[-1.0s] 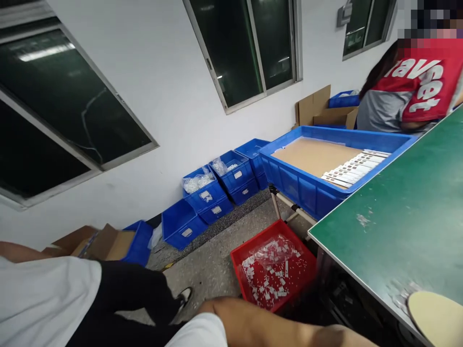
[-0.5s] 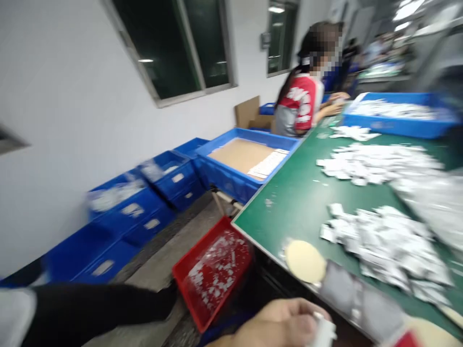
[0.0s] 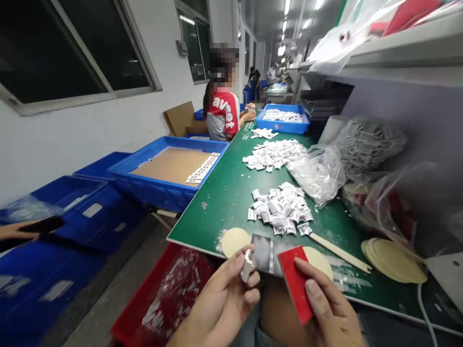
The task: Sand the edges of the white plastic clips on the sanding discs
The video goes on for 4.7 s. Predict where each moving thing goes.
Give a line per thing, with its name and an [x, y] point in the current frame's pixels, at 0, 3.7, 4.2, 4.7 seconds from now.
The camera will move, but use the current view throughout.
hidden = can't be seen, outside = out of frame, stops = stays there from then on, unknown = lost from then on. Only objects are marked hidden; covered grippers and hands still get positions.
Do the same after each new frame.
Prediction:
white plastic clip: [247, 265] hidden hidden [194, 306]
red sanding pad: [297, 281] hidden hidden [265, 269]

